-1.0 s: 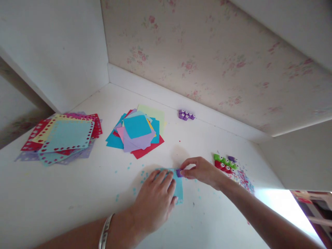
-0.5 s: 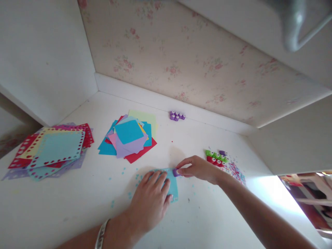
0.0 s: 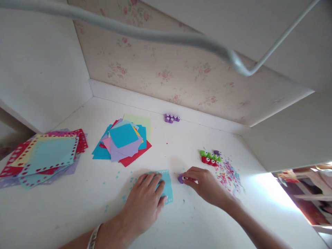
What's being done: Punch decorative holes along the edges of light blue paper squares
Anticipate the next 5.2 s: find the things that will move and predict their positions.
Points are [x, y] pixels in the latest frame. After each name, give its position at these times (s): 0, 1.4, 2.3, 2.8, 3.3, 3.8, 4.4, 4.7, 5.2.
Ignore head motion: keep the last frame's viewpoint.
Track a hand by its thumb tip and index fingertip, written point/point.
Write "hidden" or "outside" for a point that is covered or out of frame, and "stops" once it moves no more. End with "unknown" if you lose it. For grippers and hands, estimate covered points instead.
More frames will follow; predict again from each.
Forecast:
light blue paper square: [165, 187] [165, 187] [159, 187] [159, 187] [160, 192] [160, 192] [163, 193] [166, 191] [167, 191]
purple craft punch: [182, 178] [211, 150] stops
purple craft punch: [171, 120] [171, 120] [173, 126] [175, 166] [173, 170] [170, 173] [167, 178] stops
left hand: [165, 196]/[165, 184] [165, 194]/[166, 184] [156, 182]/[157, 172] [159, 176]/[159, 173] [161, 176]/[159, 180] [160, 176]/[159, 179] [164, 186]/[162, 177] [165, 191]/[166, 177] [165, 191]/[166, 176]
right hand: [184, 179]/[180, 181] [212, 145]/[205, 141] [173, 126]/[172, 126] [178, 169]/[177, 163] [174, 175]/[172, 167] [171, 178]/[168, 172] [171, 175]/[167, 175] [172, 178]/[169, 177] [171, 179]/[170, 179]

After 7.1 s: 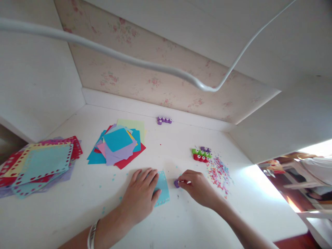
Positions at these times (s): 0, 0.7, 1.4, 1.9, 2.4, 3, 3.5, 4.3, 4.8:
light blue paper square: [162, 188] [162, 188] [162, 188] [162, 188] [162, 188] [154, 200] [152, 197] [152, 199] [156, 201]
purple craft punch: [177, 183] [203, 146] [199, 148] stops
purple craft punch: [159, 122] [159, 122] [159, 122] [159, 122] [161, 126] [168, 162] [166, 176] [164, 181] [161, 184]
left hand: [160, 189]/[162, 176] [161, 189]/[162, 176] [160, 189]/[162, 175] [161, 189]/[162, 176] [159, 191]/[160, 172] [157, 183]/[157, 183] [156, 178]/[155, 180] [156, 178]/[155, 180] [158, 184]/[157, 178]
right hand: [181, 181]/[177, 185] [207, 145]/[202, 144] [205, 148]/[198, 146] [169, 131]/[167, 128] [163, 127]/[159, 125] [169, 164]/[168, 159] [168, 180]/[166, 173] [166, 186]/[161, 179] [163, 182]/[158, 181]

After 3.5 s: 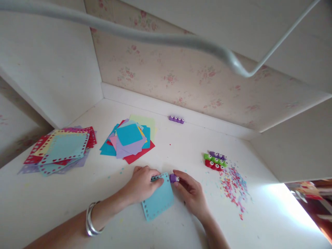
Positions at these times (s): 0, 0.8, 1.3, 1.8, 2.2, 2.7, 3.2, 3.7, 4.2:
light blue paper square: [157, 197] [156, 199] [161, 203] [165, 193] stops
purple craft punch: [174, 178] [170, 183] [165, 186] [166, 185] [165, 184] [167, 185] [177, 190] [185, 183] [214, 151]
left hand: [163, 178]/[162, 181] [163, 178]/[161, 181] [165, 186]/[164, 179] [168, 202]/[168, 183] [167, 202]/[168, 183] [168, 204]/[168, 183] [168, 205]/[168, 185] [166, 197]/[169, 183] [164, 194]/[168, 181]
right hand: [175, 183]/[173, 175] [172, 189]/[167, 181] [170, 184]/[165, 182] [172, 184]/[169, 186] [171, 184]/[169, 185] [170, 185]/[169, 185] [180, 186]/[177, 190] [190, 182]/[185, 181] [217, 149]/[211, 149]

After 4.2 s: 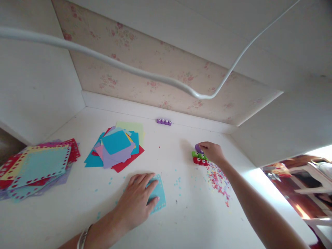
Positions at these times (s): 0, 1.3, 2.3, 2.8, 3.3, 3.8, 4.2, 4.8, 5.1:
light blue paper square: [158, 193] [158, 193] [152, 192] [151, 197] [151, 200] [151, 199] [151, 198] [152, 199] [159, 197]
purple craft punch: [170, 122] [170, 122] [170, 136] [167, 176] [163, 181] [164, 180] [163, 180] [163, 187] [161, 187]
left hand: [156, 197]/[159, 183] [155, 192]/[155, 176] [150, 180]/[153, 179] [153, 181]/[155, 177] [154, 182]/[155, 179] [154, 181]/[154, 181] [155, 181]/[154, 178] [154, 181]/[155, 175] [158, 197]/[156, 187]
right hand: [202, 146]/[197, 146] [171, 130]/[171, 124] [172, 135]/[172, 133] [170, 177]/[168, 173] [168, 181]/[165, 179] [168, 180]/[165, 178] [168, 180]/[165, 179] [167, 180]/[164, 179] [162, 186]/[160, 186]

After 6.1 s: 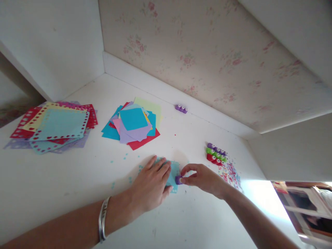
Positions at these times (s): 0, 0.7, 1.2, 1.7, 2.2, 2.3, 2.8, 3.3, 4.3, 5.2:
purple craft punch: [178, 180] [178, 182] [178, 177] [177, 176] [177, 176] [177, 177] [190, 179] [220, 150] [224, 148] [224, 148]
left hand: [174, 187]/[174, 170] [172, 183]/[171, 166] [173, 185]/[173, 168] [174, 186]/[172, 169] [174, 185]/[173, 168] [173, 186]/[173, 168] [173, 183]/[172, 168] [171, 180]/[173, 166] [170, 179]/[174, 166] [169, 174]/[171, 158]
right hand: [180, 180]/[182, 178] [181, 182]/[181, 181] [179, 176]/[181, 176] [178, 177]/[180, 176] [177, 177]/[179, 176] [178, 177]/[179, 176] [195, 183]/[191, 182] [226, 151]/[221, 150] [215, 127]/[210, 123] [187, 114]/[185, 113]

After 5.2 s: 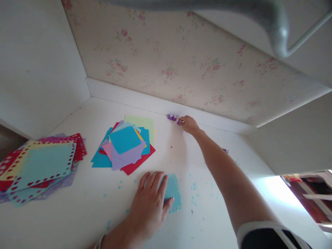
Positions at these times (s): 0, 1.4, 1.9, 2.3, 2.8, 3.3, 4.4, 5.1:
light blue paper square: [172, 193] [168, 208] [165, 208] [168, 210] [172, 203] stops
purple craft punch: [181, 122] [184, 189] [182, 190] [180, 200] [179, 202] [178, 202] [188, 205] [206, 180]
left hand: [170, 196]/[169, 178] [171, 191]/[172, 185] [171, 190]/[171, 183] [170, 191]/[173, 182] [176, 213]/[174, 195] [175, 214]/[173, 192] [175, 213]/[174, 194] [172, 201]/[173, 191]
right hand: [180, 122]/[178, 121] [186, 195]/[183, 187] [185, 197]/[182, 190] [181, 205]/[178, 196] [182, 201]/[179, 202] [181, 202]/[179, 201] [192, 204]/[188, 205] [212, 182]/[206, 177]

